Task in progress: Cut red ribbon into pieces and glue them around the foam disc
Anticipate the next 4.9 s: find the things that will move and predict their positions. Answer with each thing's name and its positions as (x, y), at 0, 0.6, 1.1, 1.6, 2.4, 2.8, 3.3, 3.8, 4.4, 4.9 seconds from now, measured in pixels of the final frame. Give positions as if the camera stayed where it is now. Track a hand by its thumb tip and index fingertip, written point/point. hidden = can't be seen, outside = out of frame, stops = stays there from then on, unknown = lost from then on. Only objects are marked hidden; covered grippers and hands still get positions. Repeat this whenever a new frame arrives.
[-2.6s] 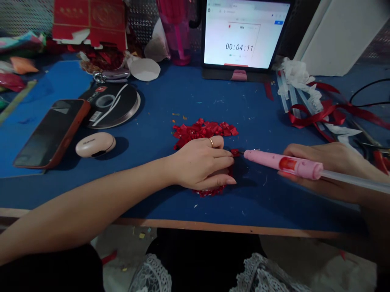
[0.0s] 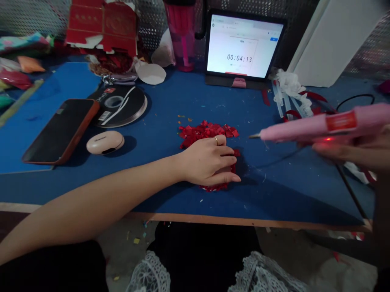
small folded red ribbon piece: (236, 152) (236, 152) (236, 152) (237, 152) (250, 167) (249, 170) (248, 169) (248, 169) (247, 170) (248, 167)
left hand: (240, 182)/(231, 168) (240, 183)/(230, 167) (240, 182)/(232, 165) (240, 182)/(230, 166) (246, 171)/(244, 167) (244, 171)/(247, 170) (244, 172)/(245, 173) (243, 171)/(246, 173) (245, 173)/(243, 174) (243, 171)/(245, 174)

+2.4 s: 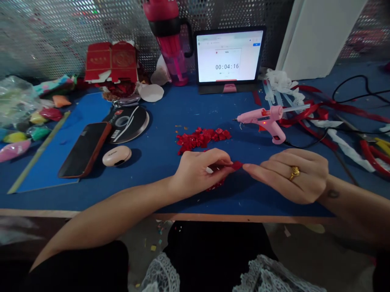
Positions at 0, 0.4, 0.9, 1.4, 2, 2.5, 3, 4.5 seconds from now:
left hand: (234, 170)/(230, 166) (232, 170)/(233, 169) stops
right hand: (252, 167)/(249, 171) (254, 170)/(250, 174) (250, 169)/(245, 170) (247, 167)/(246, 168) (248, 172)/(246, 174) (244, 165)/(245, 162) (239, 165)/(240, 167) (239, 164)/(241, 168)

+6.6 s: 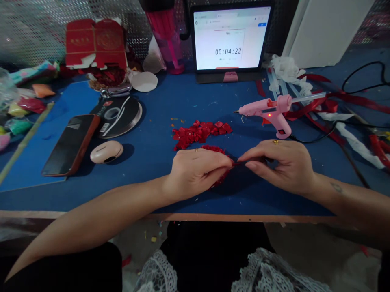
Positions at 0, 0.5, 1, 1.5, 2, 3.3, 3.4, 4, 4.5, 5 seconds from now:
right hand: (242, 163)/(240, 163) (241, 162)/(239, 164) (239, 164)/(238, 164) (238, 166)/(238, 163) (243, 162)/(239, 166) (241, 169)/(237, 172) (240, 169)/(237, 172) (238, 169)/(234, 170) (242, 166)/(239, 168) (240, 168)/(237, 171)

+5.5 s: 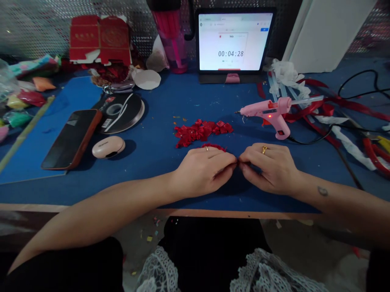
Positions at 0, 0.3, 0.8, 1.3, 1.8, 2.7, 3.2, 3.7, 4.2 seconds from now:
left hand: (234, 164)/(234, 164) (232, 166)/(230, 169) (234, 165)/(228, 171) (234, 168)/(234, 166) (232, 169)/(226, 175) (233, 167)/(231, 168) (233, 170)/(228, 174) (232, 172)/(232, 174) (233, 163)/(234, 163)
right hand: (243, 161)/(241, 166) (242, 164)/(241, 169) (241, 165)/(241, 171) (242, 164)/(240, 168) (240, 167)/(237, 170) (240, 164)/(238, 166) (238, 167)/(238, 171) (237, 170)/(239, 175) (241, 162)/(243, 171)

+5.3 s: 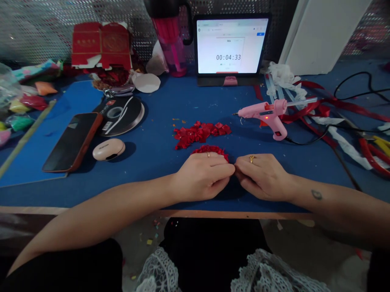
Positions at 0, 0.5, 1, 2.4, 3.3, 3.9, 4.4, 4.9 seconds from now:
pink hot glue gun: (268, 113) (268, 113) (268, 113) (268, 113) (268, 112) (289, 104) (298, 136) (289, 139)
small folded red ribbon piece: (235, 168) (239, 150) hidden (237, 140) (243, 154) stops
left hand: (229, 172)/(227, 180) (225, 149)/(227, 151) (214, 130)/(215, 134) (210, 128)/(212, 132) (241, 197)/(243, 162) stops
right hand: (241, 173)/(243, 181) (240, 152)/(240, 161) (243, 147)/(248, 153) (242, 139)/(247, 142) (279, 129)/(292, 116) (277, 123)/(284, 126) (286, 151)/(292, 147) (280, 154)/(295, 152)

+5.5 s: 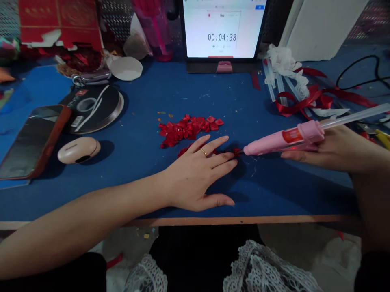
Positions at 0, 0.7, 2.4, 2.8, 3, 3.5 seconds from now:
pink hot glue gun: (291, 140) (284, 137) hidden (290, 102) (280, 106) (278, 106)

